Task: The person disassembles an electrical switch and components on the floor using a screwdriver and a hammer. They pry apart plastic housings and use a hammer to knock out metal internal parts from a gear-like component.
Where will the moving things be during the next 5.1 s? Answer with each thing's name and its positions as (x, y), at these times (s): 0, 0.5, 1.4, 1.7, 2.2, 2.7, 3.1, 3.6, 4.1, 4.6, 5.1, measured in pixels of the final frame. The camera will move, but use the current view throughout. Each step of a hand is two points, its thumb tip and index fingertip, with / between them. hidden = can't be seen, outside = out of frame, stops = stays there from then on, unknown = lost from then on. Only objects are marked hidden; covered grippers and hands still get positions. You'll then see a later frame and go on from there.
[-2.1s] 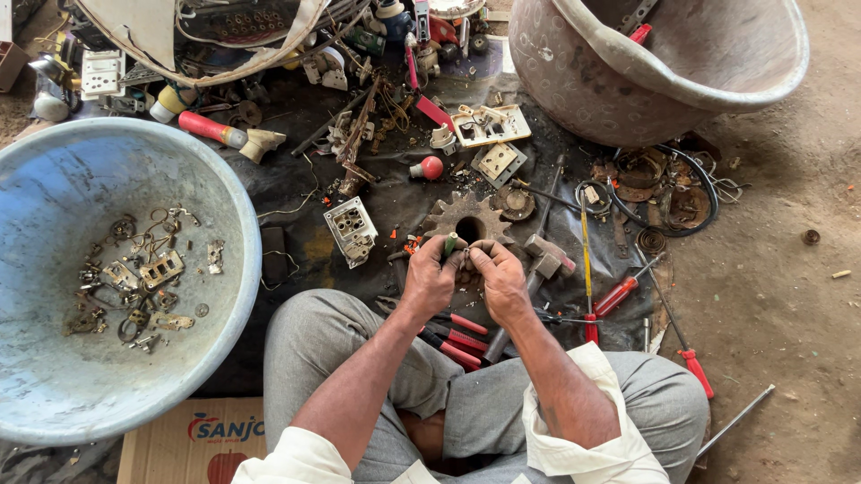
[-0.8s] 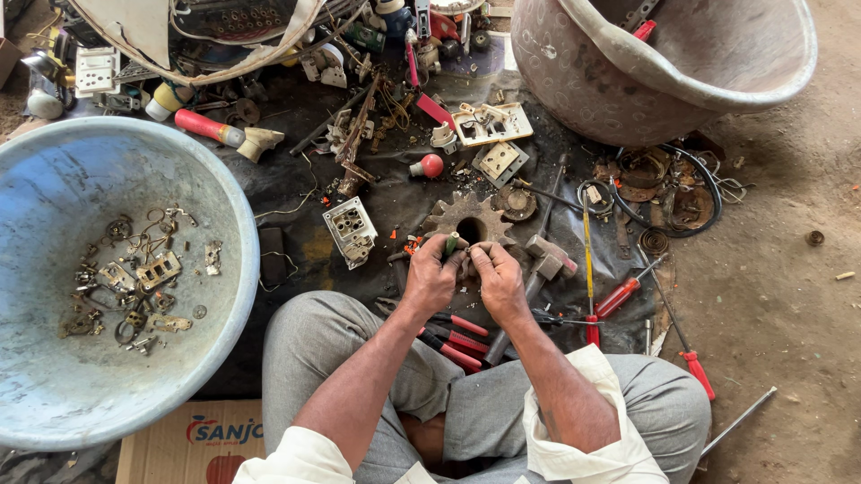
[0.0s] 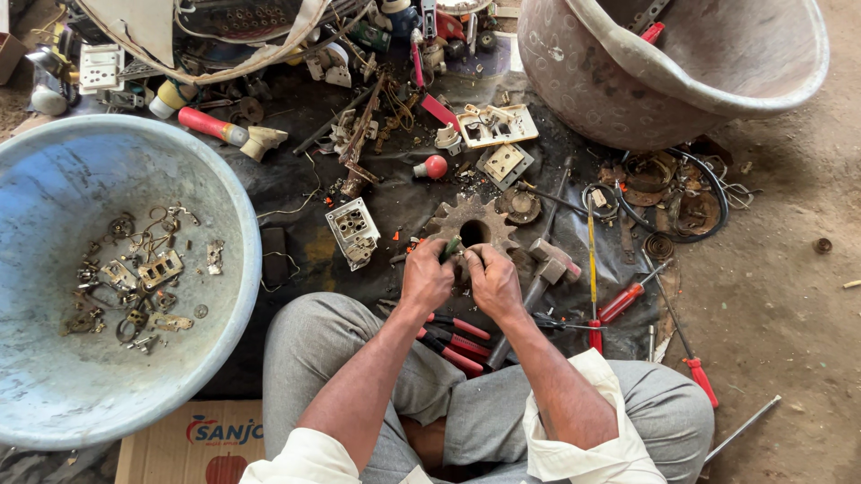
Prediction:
hammer with red-marked steel head: (540, 286) (540, 286) (540, 286) (540, 286) (540, 286) (540, 286) (540, 286) (540, 286) (541, 282) (551, 279) (492, 250)
small green-handled screwdriver: (452, 247) (453, 248) (452, 249) (446, 244) (451, 245) (451, 246) (456, 249) (422, 237) (454, 248) (453, 244) (403, 225)
left hand: (457, 253)/(454, 244) (454, 252)/(456, 240) (455, 253)/(454, 250) (463, 249)/(467, 249) (465, 250)/(466, 246) (451, 252)/(454, 238) (451, 257)/(455, 242) (437, 239)/(433, 234) (445, 255)/(450, 240) (454, 244)/(450, 238) (420, 216)/(419, 214)
right hand: (464, 244)/(464, 243) (467, 247)/(467, 245) (465, 250)/(463, 247) (469, 243)/(464, 244) (468, 243)/(460, 241) (470, 248)/(469, 236) (460, 254)/(460, 242) (459, 252)/(457, 242) (519, 287)/(550, 268) (545, 263)/(537, 273) (494, 283)/(508, 242)

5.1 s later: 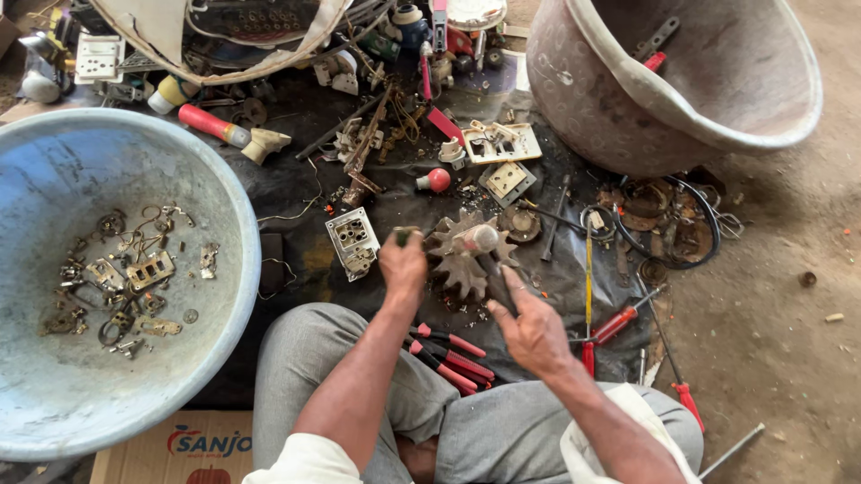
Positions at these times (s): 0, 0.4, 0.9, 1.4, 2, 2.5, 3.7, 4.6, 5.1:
hammer with red-marked steel head: (492, 269) (493, 273) (523, 269) (495, 265) (496, 269) (493, 270) (505, 270) stops
small green-handled screwdriver: (402, 237) (373, 222) (375, 220) (396, 228) (431, 251) (441, 252) (181, 243) (425, 245) (393, 237)
left hand: (419, 228)/(419, 226) (390, 220)/(387, 210) (391, 218)/(393, 209) (413, 228)/(417, 226) (438, 253)/(436, 248) (433, 262)/(439, 245) (218, 227)/(204, 226) (435, 251)/(444, 233) (418, 240)/(412, 227)
right hand: (492, 301)/(507, 261) (485, 306)/(503, 265) (506, 302)/(533, 262) (492, 301)/(512, 262) (491, 294)/(500, 262) (486, 304)/(498, 271) (493, 289)/(496, 271) stops

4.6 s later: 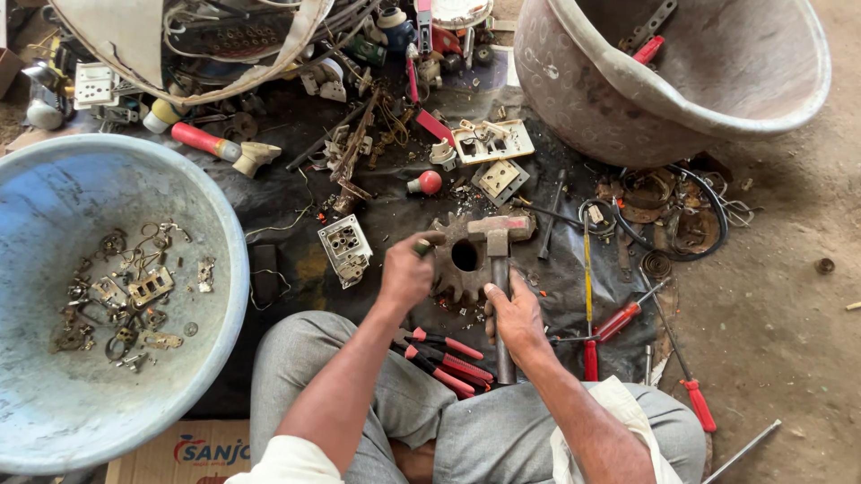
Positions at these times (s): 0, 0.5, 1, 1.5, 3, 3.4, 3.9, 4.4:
hammer with red-marked steel head: (499, 266) (496, 266) (480, 268) (468, 274) (481, 267) (482, 267) (479, 269) (469, 268)
small green-handled screwdriver: (421, 247) (389, 241) hidden hidden hidden hidden hidden hidden
left hand: (432, 253)/(440, 234) (414, 243)/(408, 229) (412, 252)/(406, 244) (374, 214)/(396, 210) (433, 269)/(437, 254) (432, 260)/(435, 253) stops
right hand: (487, 286)/(489, 274) (486, 289)/(489, 274) (479, 304)/(496, 263) (476, 314)/(485, 271) (482, 308)/(498, 269) stops

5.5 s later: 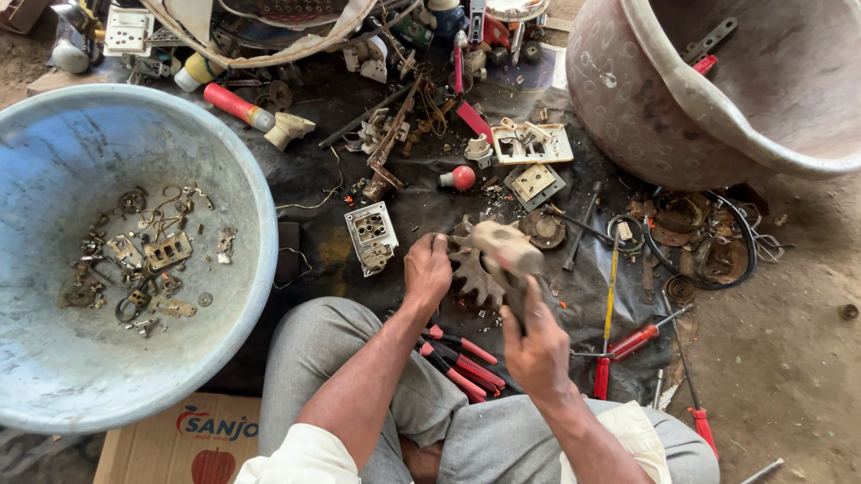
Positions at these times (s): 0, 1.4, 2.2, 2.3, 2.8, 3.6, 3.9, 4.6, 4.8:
hammer with red-marked steel head: (511, 273) (514, 269) (506, 272) (507, 271) (513, 263) (519, 273) (515, 282) (528, 281) (522, 279)
left hand: (442, 232)/(443, 238) (452, 255)/(454, 244) (453, 260)/(454, 249) (452, 260)/(453, 247) (453, 258)/(453, 244) (456, 246)/(453, 244) (461, 234)/(465, 230) (462, 265)/(469, 251) (457, 260)/(463, 242)
right hand: (503, 308)/(526, 270) (510, 304)/(535, 269) (503, 311)/(523, 274) (501, 308)/(521, 272) (512, 302)/(537, 266) (515, 299)/(516, 279) (520, 301)/(508, 280) (518, 303)/(518, 279) (512, 315)/(529, 281)

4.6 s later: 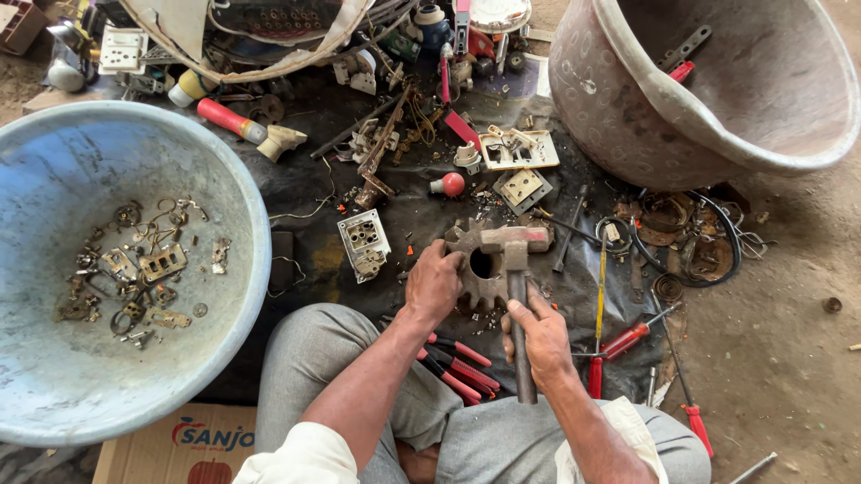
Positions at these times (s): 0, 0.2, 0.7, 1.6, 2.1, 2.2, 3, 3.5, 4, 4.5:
hammer with red-marked steel head: (517, 281) (510, 279) (491, 278) (510, 290) (519, 281) stops
small switch part with metal contacts: hidden hidden hidden hidden (493, 286) (493, 287) (488, 275) (458, 239) hidden hidden
left hand: (456, 269)/(462, 256) (451, 265)/(456, 247) (450, 264)/(452, 245) (459, 256)/(462, 250) (489, 283)/(492, 283) (489, 285)/(491, 285) (487, 274)/(494, 277) (458, 237)/(465, 239) (464, 242)/(470, 244) (469, 246)/(476, 249)
right hand: (511, 305)/(510, 282) (505, 317)/(522, 283) (495, 315)/(510, 278) (502, 313)/(514, 289) (499, 291)/(498, 283) (499, 294)/(498, 286) (522, 279)/(510, 273) (553, 237)/(554, 229) (548, 220)/(551, 211) (537, 206)/(541, 214)

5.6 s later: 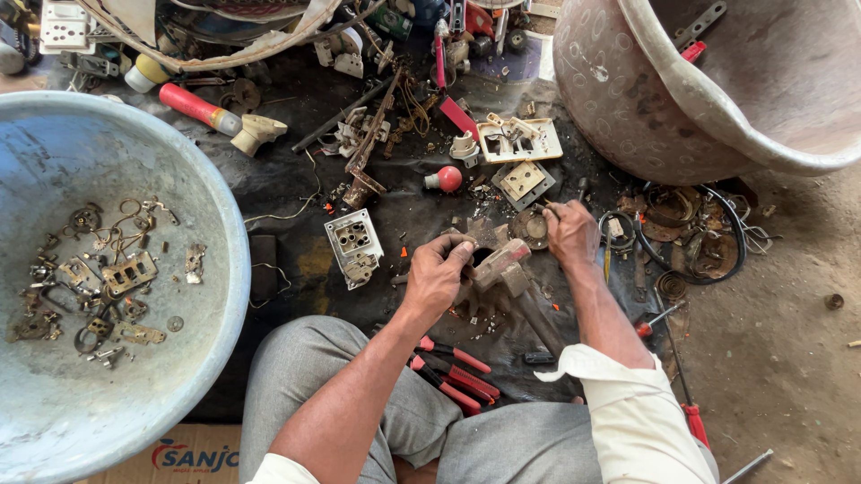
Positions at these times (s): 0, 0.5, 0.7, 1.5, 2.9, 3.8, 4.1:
left hand: (469, 244)/(476, 247) (469, 246)/(476, 248) (469, 244)/(476, 247) (473, 245)/(478, 247) (492, 248)/(498, 255) (490, 241)/(492, 241) (488, 236)/(488, 238)
right hand: (535, 196)/(541, 194) (535, 199)/(536, 196) (543, 200)/(539, 187) (532, 206)/(536, 208) (497, 259)/(492, 250) (529, 222)/(531, 212) (563, 207)/(565, 204)

